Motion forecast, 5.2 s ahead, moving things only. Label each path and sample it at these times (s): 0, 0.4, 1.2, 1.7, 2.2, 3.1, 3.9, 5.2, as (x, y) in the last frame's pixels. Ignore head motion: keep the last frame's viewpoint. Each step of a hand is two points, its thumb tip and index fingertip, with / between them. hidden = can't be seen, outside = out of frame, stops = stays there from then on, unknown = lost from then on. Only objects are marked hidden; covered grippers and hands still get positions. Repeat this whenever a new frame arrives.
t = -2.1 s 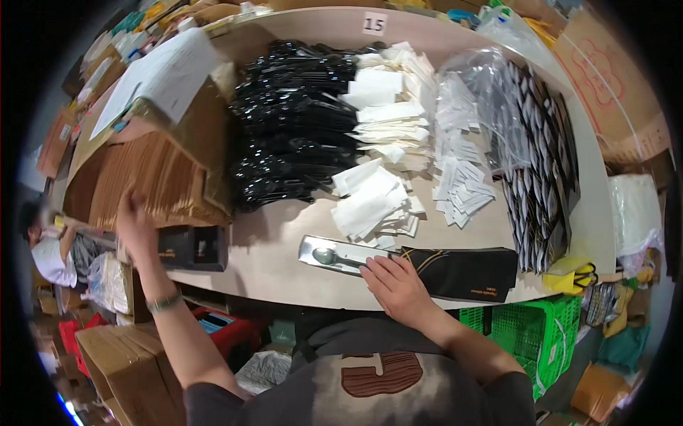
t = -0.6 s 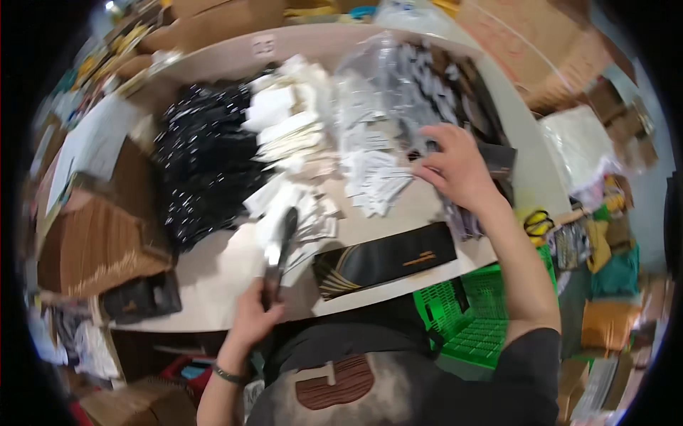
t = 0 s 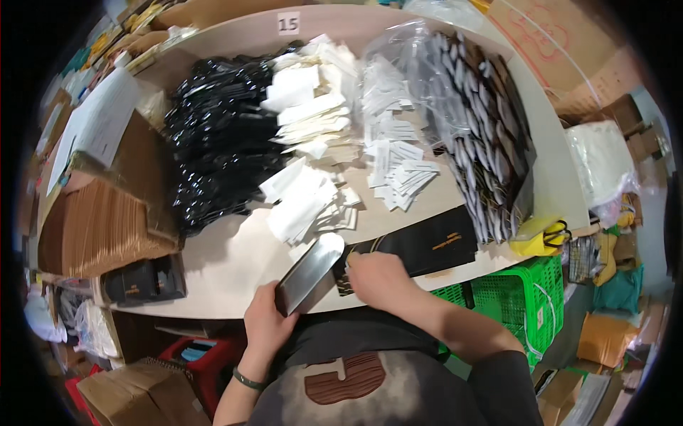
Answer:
metal scoop tray: (309, 274) (303, 283) hidden hidden hidden hidden (306, 275) (291, 278)
black and gold pouch: (411, 249) (445, 231) stops
stack of filled black pouches: (482, 133) (482, 133) (476, 112) (468, 109) (480, 131) (472, 124) (478, 127) (481, 130)
left hand: (290, 310)/(276, 286) (298, 309)/(284, 263) (492, 178)/(478, 120) (475, 166)/(477, 119) (476, 130)/(465, 88) (300, 225)/(303, 193) (290, 278)/(285, 250) (216, 206)/(220, 202)
right hand: (351, 274)/(357, 270) (341, 213)/(347, 211) (485, 79)/(481, 87) (474, 91)/(474, 100) (493, 68)/(492, 81) (499, 189)/(502, 154) (504, 172)/(509, 177) (319, 284)/(319, 275)

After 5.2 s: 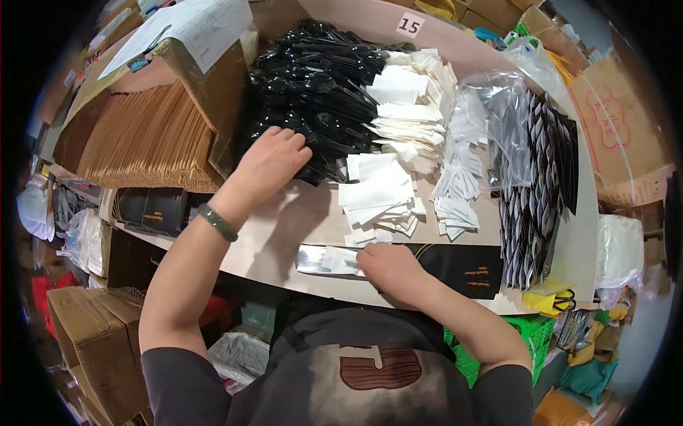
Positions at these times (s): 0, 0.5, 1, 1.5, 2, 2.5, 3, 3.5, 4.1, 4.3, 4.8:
metal scoop tray: (329, 261) (329, 261) (329, 261) (329, 261) (343, 268) (327, 276) (416, 280) (349, 270) (330, 266) stops
black and gold pouch: (454, 269) (451, 268) (448, 278) (450, 275) (441, 283) (452, 279) hidden hidden hidden hidden hidden
black and gold pouch: hidden hidden hidden hidden hidden hidden (476, 275) (460, 269) (443, 273) stops
brown wrapped chopsticks: hidden hidden hidden (141, 135) (341, 257) hidden hidden hidden hidden hidden hidden
white napkin and small packet: (341, 261) (356, 261) (356, 261) (356, 261) hidden hidden hidden hidden hidden hidden hidden
white napkin and small packet: hidden hidden hidden hidden hidden hidden hidden hidden hidden (377, 197) (327, 264)
left hand: (290, 164)/(297, 161) (308, 265)/(320, 254) (142, 149)/(139, 142) (149, 197)/(152, 195) (331, 265)/(330, 252) (329, 285)/(334, 265) (379, 324)/(395, 291) (317, 299)/(320, 265) (286, 254)/(280, 232) (296, 219)/(290, 203) (293, 225)/(292, 216)
right hand: (362, 275)/(366, 266) (394, 287)/(401, 265) (357, 292)/(350, 270) (377, 292)/(365, 274) (368, 297)/(359, 274) (356, 295)/(354, 283) (431, 319)/(428, 293) (392, 270)/(401, 276) (462, 210)/(460, 200) (392, 204)/(396, 201) (349, 276)/(341, 257)

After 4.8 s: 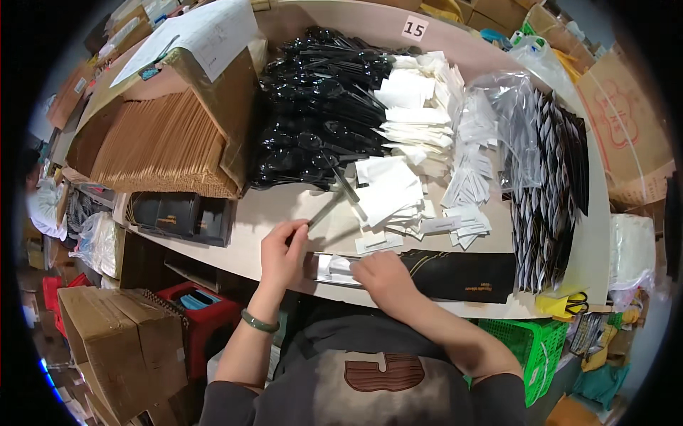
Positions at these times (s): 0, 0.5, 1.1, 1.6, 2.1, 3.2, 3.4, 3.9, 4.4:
metal scoop tray: (336, 269) (336, 269) (336, 269) (345, 266) (334, 274) (356, 244) (362, 244) (356, 238) (385, 247)
black and gold pouch: (454, 276) (465, 274) (474, 275) (450, 291) (494, 297) (553, 248) (556, 246) (559, 229) (560, 193)
black plastic spoon: (315, 219) (410, 276) (410, 276) hidden hidden hidden hidden hidden hidden
brown wrapped chopsticks: hidden hidden (160, 139) (351, 260) hidden hidden hidden hidden hidden
left hand: (304, 230)/(303, 221) (259, 213)/(256, 206) (168, 186)/(173, 188) (340, 262)/(321, 247) (336, 278)/(344, 262) (350, 293)/(341, 278) (354, 291)/(346, 278) (345, 287)/(339, 276) (366, 292)/(360, 278)
right hand: (359, 280)/(351, 262) (367, 297)/(356, 278) (396, 297)/(386, 282) (379, 299)/(376, 274) (366, 304)/(373, 295) (555, 243)/(566, 232) (559, 255)/(569, 252) (553, 240)/(556, 247) (560, 193)/(567, 208)

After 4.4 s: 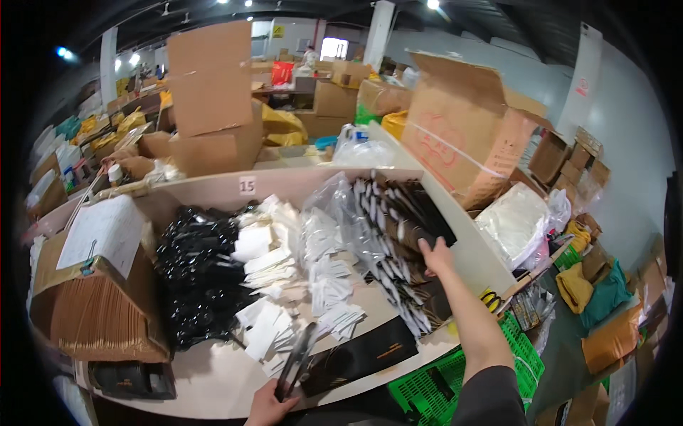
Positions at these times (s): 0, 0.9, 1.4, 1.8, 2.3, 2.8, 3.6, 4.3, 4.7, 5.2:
metal scoop tray: (296, 362) (282, 382) (279, 392) (265, 391) (265, 391) (265, 391) (265, 391) (265, 391) (270, 390) (263, 394)
black and gold pouch: (357, 356) (353, 355) (341, 364) (341, 364) (341, 364) (341, 364) (341, 364) (346, 355) (334, 372) (361, 368)
black plastic spoon: hidden hidden hidden hidden hidden (242, 364) (256, 388) (256, 388) hidden hidden
brown wrapped chopsticks: hidden hidden hidden hidden hidden hidden hidden (226, 374) (270, 385) hidden
left hand: (296, 400)/(287, 392) (266, 415)/(251, 390) (269, 404)/(258, 378) (222, 365)/(222, 350) (216, 336)/(218, 329) (229, 376)/(233, 369) (125, 322)/(125, 321) (187, 386)/(187, 385) (259, 391)/(242, 384) (261, 404)/(245, 374)
right hand: (418, 241)/(437, 245) (310, 377)/(327, 379) (318, 336)/(310, 323) (301, 340)/(297, 336) (280, 392)/(278, 390) (285, 381)/(277, 370) (282, 391)/(282, 386) (313, 394)/(293, 387) (301, 405)/(288, 392) (295, 402)/(287, 392)

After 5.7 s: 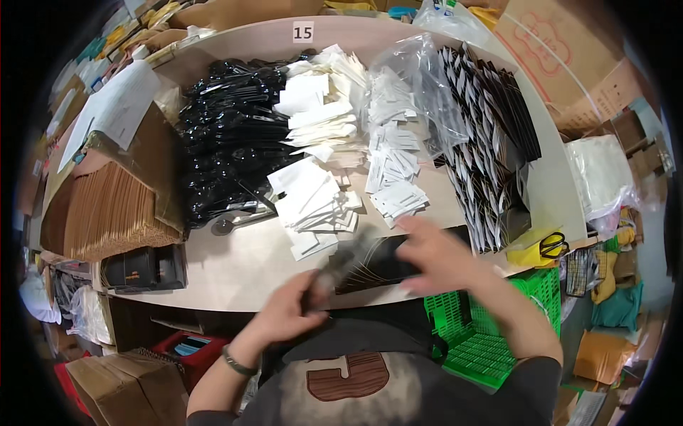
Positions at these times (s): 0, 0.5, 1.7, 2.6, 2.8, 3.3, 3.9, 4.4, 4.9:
metal scoop tray: (339, 266) (313, 268) (295, 276) (295, 276) (295, 276) (295, 276) (304, 276) (296, 284) (404, 274)
black and gold pouch: (390, 261) (414, 255) (413, 259) (413, 259) (413, 259) (414, 258) (400, 273) (410, 271) hidden
black plastic spoon: (234, 224) (234, 224) (260, 215) (293, 272) (293, 272) (293, 272) hidden hidden hidden
brown wrapped chopsticks: hidden hidden hidden hidden hidden (106, 187) (304, 267) hidden hidden
white napkin and small packet: hidden hidden (310, 240) (308, 272) (308, 272) (308, 272) hidden hidden hidden
left hand: (322, 312)/(317, 289) (287, 301)/(278, 269) (254, 234)/(250, 230) (244, 254)/(243, 248) (142, 201)/(142, 203) (112, 225)/(116, 222) (283, 272)/(269, 265) (290, 284)/(285, 263) (360, 316)/(356, 291)
right hand: (409, 272)/(411, 247) (345, 265)/(358, 267) (312, 248)/(316, 250) (333, 298)/(316, 287) (334, 293)/(316, 281) (349, 291)/(333, 280) (336, 298)/(327, 276) (321, 296)/(319, 289) (377, 283)/(377, 260)

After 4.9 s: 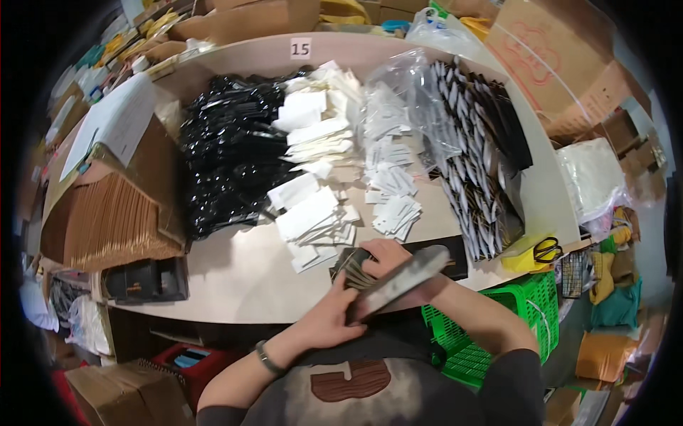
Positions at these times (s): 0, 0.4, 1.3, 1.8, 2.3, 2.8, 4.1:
metal scoop tray: (397, 283) (308, 278) (260, 294) (260, 294) (260, 294) (260, 294) (288, 292)
black and gold pouch: (411, 256) (406, 265) (385, 278) (390, 277) (390, 277) (390, 277) (396, 292)
black plastic spoon: hidden hidden hidden (264, 218) (256, 260) (270, 290) hidden
white napkin and small packet: hidden hidden hidden (308, 215) (287, 292) (290, 287) hidden
left hand: (357, 326)/(352, 302) (288, 314)/(276, 286) (336, 295)/(330, 255) (246, 220)/(248, 217) (240, 275)/(241, 267) (222, 268)/(224, 263) (280, 289)/(266, 281)
right hand: (372, 294)/(371, 271) (344, 270)/(357, 272) (411, 190)/(410, 185) (320, 231)/(324, 225) (299, 300)/(300, 288) (320, 308)/(304, 294) (331, 312)/(321, 293)

